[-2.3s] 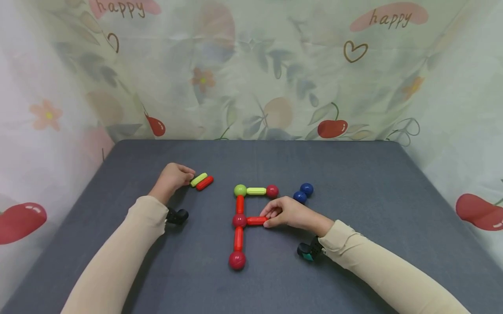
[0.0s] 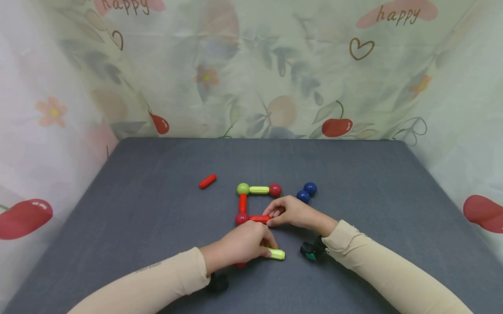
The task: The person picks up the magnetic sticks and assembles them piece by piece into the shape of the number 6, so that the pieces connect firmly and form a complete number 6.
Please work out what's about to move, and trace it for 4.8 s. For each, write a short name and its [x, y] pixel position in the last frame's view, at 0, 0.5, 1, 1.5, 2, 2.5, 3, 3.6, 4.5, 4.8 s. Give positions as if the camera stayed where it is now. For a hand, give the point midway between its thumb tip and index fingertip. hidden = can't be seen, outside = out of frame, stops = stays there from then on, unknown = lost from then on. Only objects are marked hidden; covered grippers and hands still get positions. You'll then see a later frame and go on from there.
yellow-green magnetic stick: [273, 254] [274, 254] [273, 253] [273, 253] [273, 253] [273, 253] [273, 253] [273, 253] [262, 257] [260, 258]
left hand: [274, 250] [275, 251] [260, 207] [249, 210] stops
right hand: [266, 218] [265, 218] [265, 218] [265, 218] [266, 218] [267, 213] [266, 231] [267, 250] [257, 256] [255, 256]

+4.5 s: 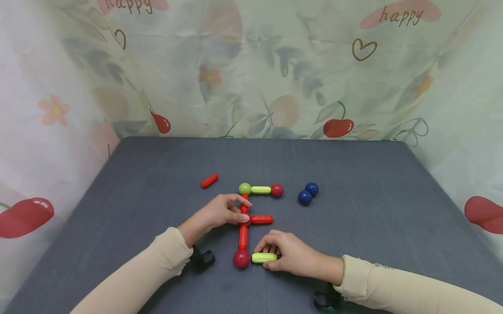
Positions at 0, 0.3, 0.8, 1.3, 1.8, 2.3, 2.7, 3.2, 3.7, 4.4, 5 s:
blue magnetic ball: [305, 197] [305, 197] [305, 197] [305, 197] [305, 197] [305, 197] [305, 197] [301, 206] [299, 207] [292, 209] [285, 214]
right hand: [259, 256] [257, 256] [257, 255] [264, 243] [283, 214] [299, 197] [297, 197] [294, 205] [293, 205] [286, 207] [279, 213]

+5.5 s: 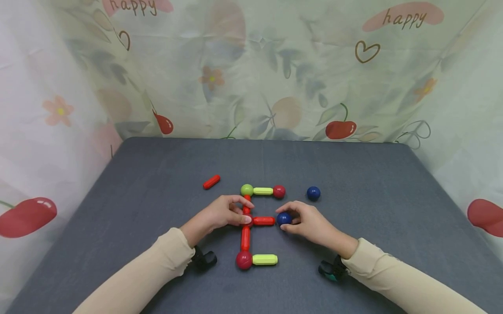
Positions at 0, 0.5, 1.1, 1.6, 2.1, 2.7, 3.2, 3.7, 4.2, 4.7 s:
left hand: [253, 212] [252, 211] [252, 211] [252, 211] [252, 212] [252, 211] [252, 211] [243, 199] [212, 178] [213, 183]

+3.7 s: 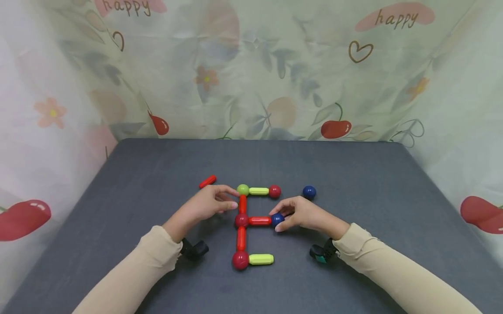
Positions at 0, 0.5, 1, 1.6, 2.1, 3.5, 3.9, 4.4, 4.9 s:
red magnetic stick: [207, 181] [207, 181] [208, 182] [227, 185] [267, 228] [276, 246] stops
left hand: [238, 199] [208, 178] [209, 183] [228, 186] [265, 226] [272, 243] [270, 236] [247, 205] [246, 214]

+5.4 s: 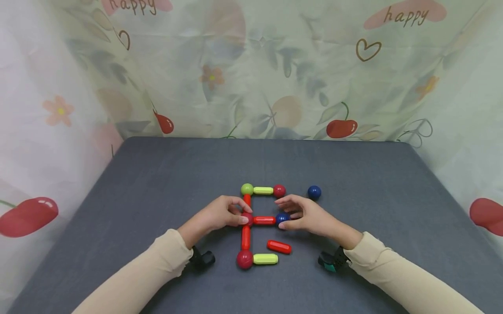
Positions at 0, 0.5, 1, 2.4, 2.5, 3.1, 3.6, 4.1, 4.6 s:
red magnetic stick: [279, 247] [279, 247] [280, 247] [289, 241] [287, 242] stops
right hand: [276, 211] [276, 226] [274, 243] [286, 234] stops

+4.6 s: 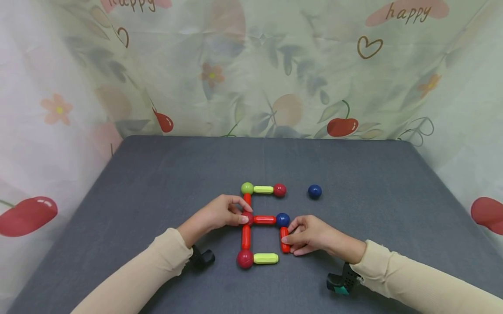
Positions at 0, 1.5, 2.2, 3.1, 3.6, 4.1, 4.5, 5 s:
left hand: [251, 213] [250, 214] [250, 214] [248, 213] [264, 250] [263, 256] stops
right hand: [283, 233] [314, 178] [309, 189] stops

